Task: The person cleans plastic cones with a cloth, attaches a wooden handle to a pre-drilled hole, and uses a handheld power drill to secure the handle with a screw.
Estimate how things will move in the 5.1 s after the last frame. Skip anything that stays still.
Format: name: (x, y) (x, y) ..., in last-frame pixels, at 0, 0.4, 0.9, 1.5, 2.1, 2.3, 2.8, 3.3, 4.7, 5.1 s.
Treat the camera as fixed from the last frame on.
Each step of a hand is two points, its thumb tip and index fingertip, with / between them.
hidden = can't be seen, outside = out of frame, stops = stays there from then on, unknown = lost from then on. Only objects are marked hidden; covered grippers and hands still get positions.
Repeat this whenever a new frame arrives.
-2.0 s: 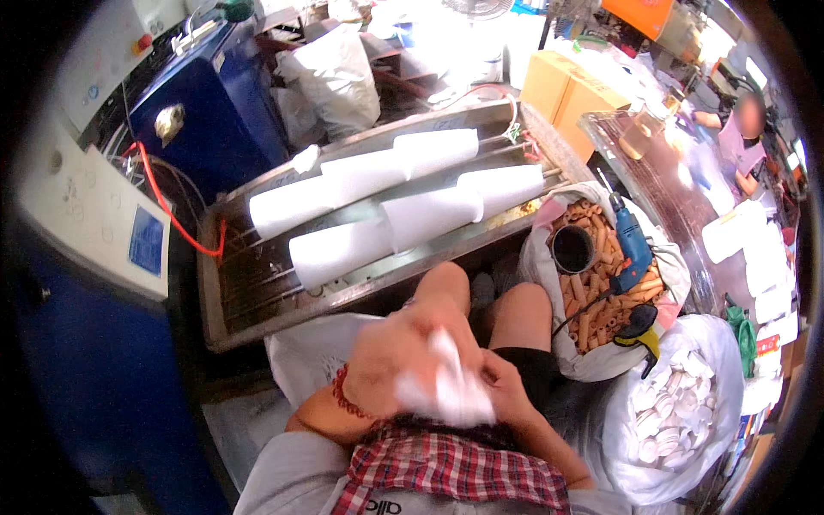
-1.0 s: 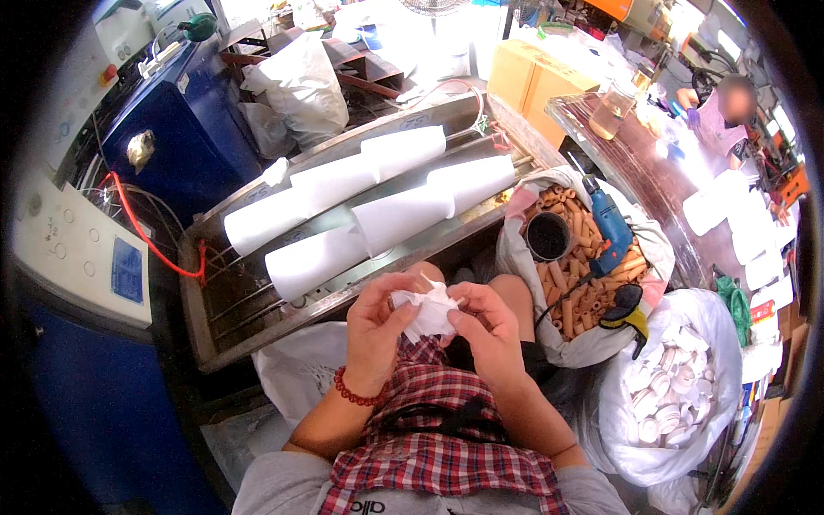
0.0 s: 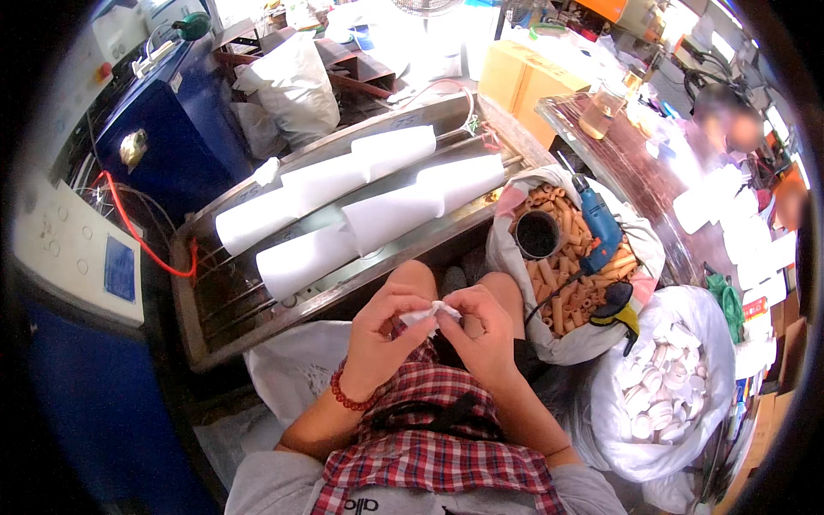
white tissue: (433, 313) (428, 313) (444, 316) (431, 310) (441, 323) (448, 329) hidden hidden hidden (588, 472)
left hand: (426, 317)/(425, 297) (422, 314)/(424, 302) (433, 318)/(434, 302) (428, 313)/(426, 299) (436, 321)/(434, 310) (433, 321)/(431, 313) (446, 342)/(455, 324) (462, 357)/(464, 347) (453, 355)/(456, 346) (450, 354)/(453, 346)
right hand: (439, 318)/(450, 304) (439, 326)/(446, 314) (442, 325)/(451, 314) (433, 326)/(435, 310) (449, 331)/(452, 317) (447, 333)/(449, 318) outside outside (626, 492)/(601, 494) (603, 442)/(589, 442)

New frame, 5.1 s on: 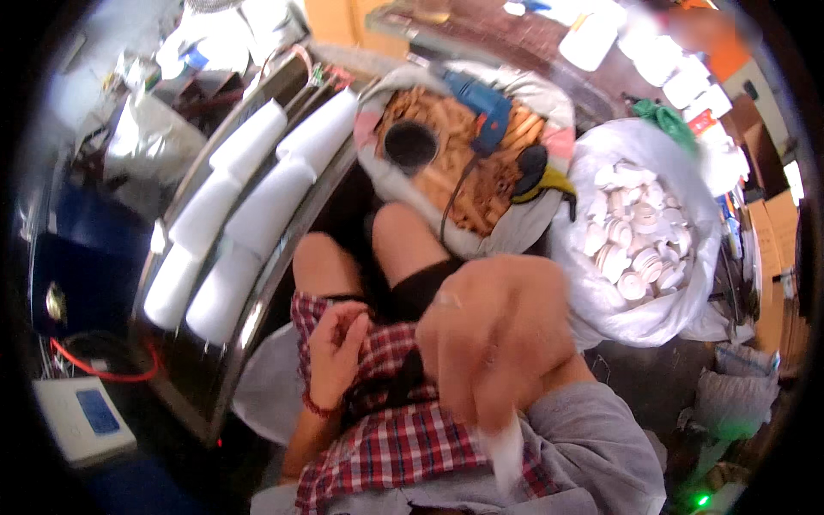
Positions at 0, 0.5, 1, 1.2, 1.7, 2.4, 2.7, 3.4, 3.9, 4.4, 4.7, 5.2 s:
white tissue: (503, 451) (568, 349) (603, 502) hidden hidden hidden hidden hidden hidden hidden hidden hidden
white plastic cone jug: hidden hidden hidden hidden hidden (304, 470) (311, 469) (290, 487) (269, 461) (285, 393) (298, 410) (254, 362)
left hand: (359, 319)/(359, 309) (481, 298)/(476, 290) (464, 285)/(448, 274) (467, 286)/(454, 276) (293, 284)/(304, 289) (311, 469)/(300, 475) (335, 445)/(317, 435) (293, 473)/(290, 475) (256, 493)/(259, 483) (267, 407)/(277, 398) (278, 418)/(288, 410) (228, 400)/(239, 380)
right hand: (517, 398)/(489, 407) (569, 359)/(570, 350) (597, 490)/(592, 489) (591, 452)/(587, 455) (467, 307)/(478, 313) (222, 483)/(204, 508) (206, 464)/(188, 491) (278, 406)/(264, 410) (311, 420)/(282, 428) (303, 413)/(263, 414) (313, 420)/(269, 426) (285, 357)/(242, 332)

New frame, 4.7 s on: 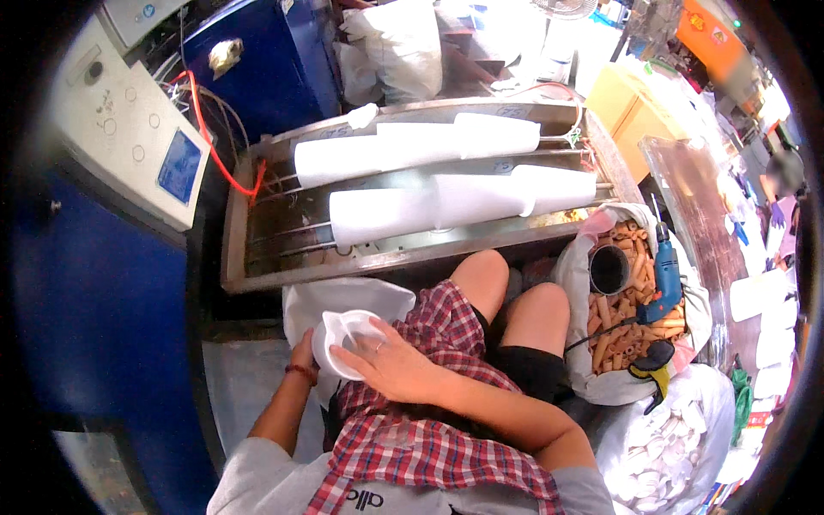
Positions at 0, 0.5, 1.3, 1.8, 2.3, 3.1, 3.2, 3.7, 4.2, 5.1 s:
white plastic cone jug: (345, 345) (375, 287) (624, 151) (575, 170) (599, 171) (591, 187) stops
white plastic cone jug: (555, 188) (555, 188) (555, 188) (555, 188) (555, 188) (476, 179) (464, 181) (521, 137) (467, 142) (432, 151)
black and yellow cloth mitt: (654, 364) (654, 364) (654, 364) (654, 364) (654, 364) (654, 364) (654, 364) (654, 364) (645, 364) (439, 136)
left hand: (310, 325)/(321, 328) (304, 278)/(329, 275) (602, 150)/(603, 154) (552, 156)/(547, 161) (586, 167)/(584, 171) (506, 208)/(501, 201) (492, 209)/(489, 200) (527, 122)/(509, 101) (437, 130)/(429, 128) (411, 179)/(394, 160)
right hand: (369, 373)/(337, 343) (417, 317)/(417, 268) (475, 277)/(477, 259) (471, 277)/(469, 262) (477, 278)/(475, 262) (470, 275)/(470, 262) (479, 275)/(480, 260) (639, 365)/(659, 349) (650, 356)/(660, 350) (458, 150)/(463, 126)

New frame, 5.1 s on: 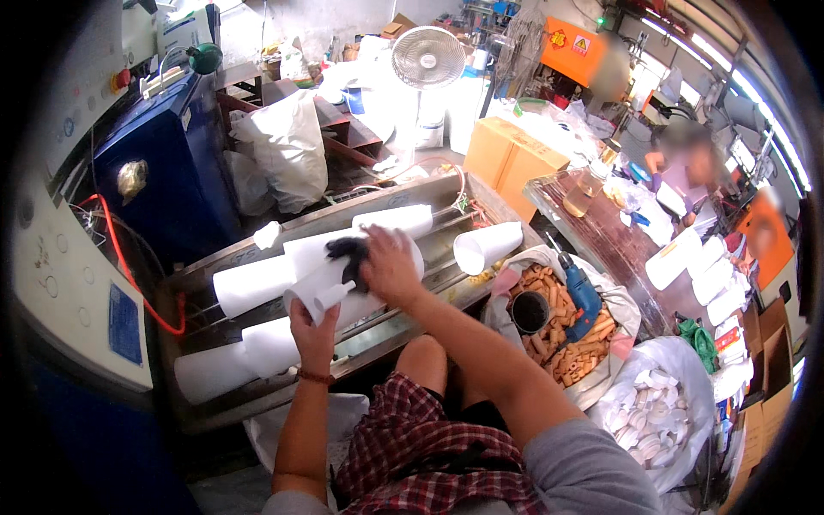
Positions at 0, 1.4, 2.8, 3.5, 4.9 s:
white plastic cone jug: (354, 281) (355, 371) (442, 406) (447, 414) (456, 421)
black and yellow cloth mitt: (350, 257) (444, 369) hidden (588, 364) (588, 364)
left hand: (335, 303)/(314, 288) (282, 354)/(300, 343) (393, 385)/(382, 376) (416, 401)/(393, 377) (426, 423)/(400, 384)
right hand: (368, 264)/(368, 239) (462, 378)/(444, 368) (503, 350)/(504, 335) (443, 382)/(423, 366) (421, 408)/(429, 394)

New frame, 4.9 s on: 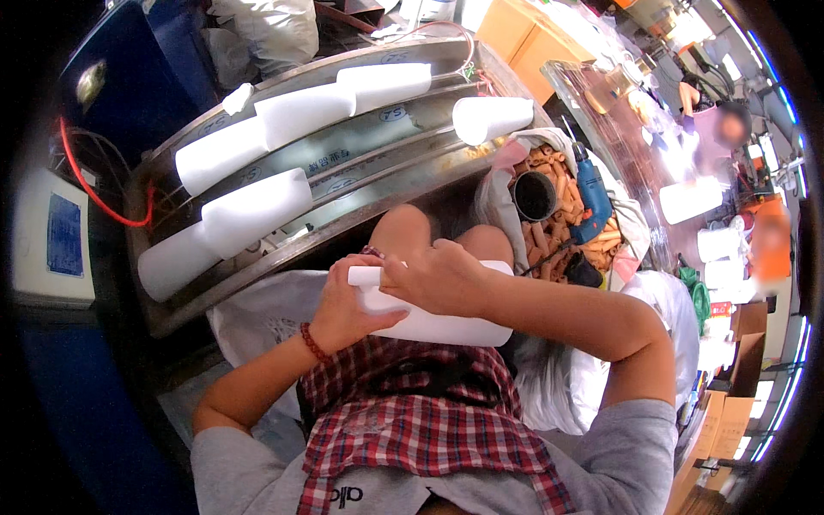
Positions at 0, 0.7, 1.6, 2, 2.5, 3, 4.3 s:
white plastic cone jug: (435, 315) (408, 292) (401, 140) (406, 144) (375, 143) (326, 126) (318, 137)
wooden handle: (391, 273) (370, 256) (363, 184) (378, 203) (353, 208) (310, 195) (281, 198)
round white plastic lid: hidden hidden (656, 349) (536, 197) (451, 164) (404, 131) hidden
left hand: (399, 314)/(371, 262) (390, 275)/(389, 250) (384, 180)/(389, 177) (395, 188)/(404, 188) (372, 192)/(381, 188) (322, 176)/(318, 188) (309, 184)/(302, 196)
right hand: (393, 294)/(405, 277) (523, 292)/(529, 270) (648, 352)/(669, 350) (536, 231)/(568, 172) (457, 202)/(466, 134) (412, 178)/(430, 111) (463, 232)/(455, 230)

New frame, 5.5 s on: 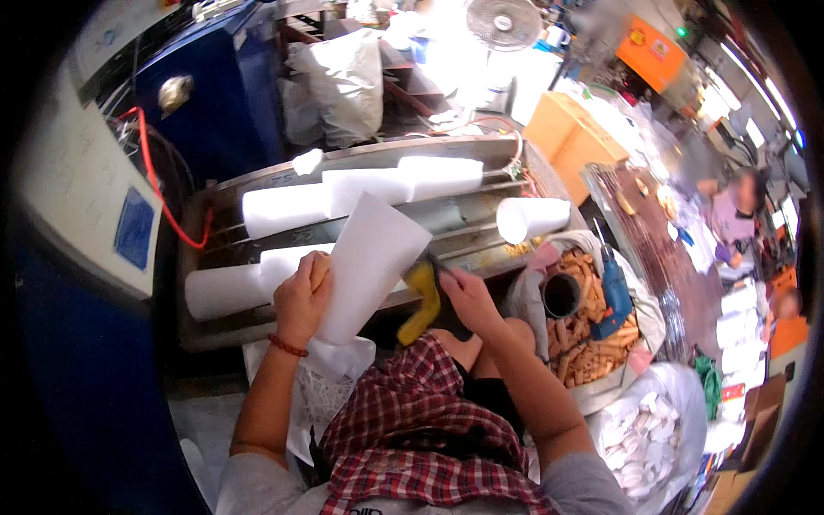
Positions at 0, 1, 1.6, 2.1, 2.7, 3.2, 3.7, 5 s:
white plastic cone jug: (367, 268) (425, 381) (422, 382) (422, 382) (422, 382) (422, 382) (422, 382) (407, 391)
black and yellow cloth mitt: (425, 299) (624, 366) (618, 361) stops
wooden handle: hidden (425, 328) (420, 338) (420, 338) (420, 338) (420, 338) (420, 338) (395, 337)
blue power drill: (615, 294) (615, 294) (613, 291) (625, 300) (544, 355) (528, 363) stops
small black screw: hidden hidden hidden hidden (442, 284) (428, 294) (428, 293) (417, 304)
left hand: (329, 273)/(320, 255) (454, 349)/(448, 342) (550, 309)/(553, 310) (554, 300)/(555, 298) (430, 274)/(432, 274) (420, 288)/(423, 287) (421, 288)/(421, 288) (404, 343)/(389, 344)
right hand: (442, 280)/(438, 281) (629, 352)/(634, 348) (624, 304)/(609, 303) (626, 316)/(616, 315) (562, 386)/(548, 380) (546, 388)/(534, 385) stops

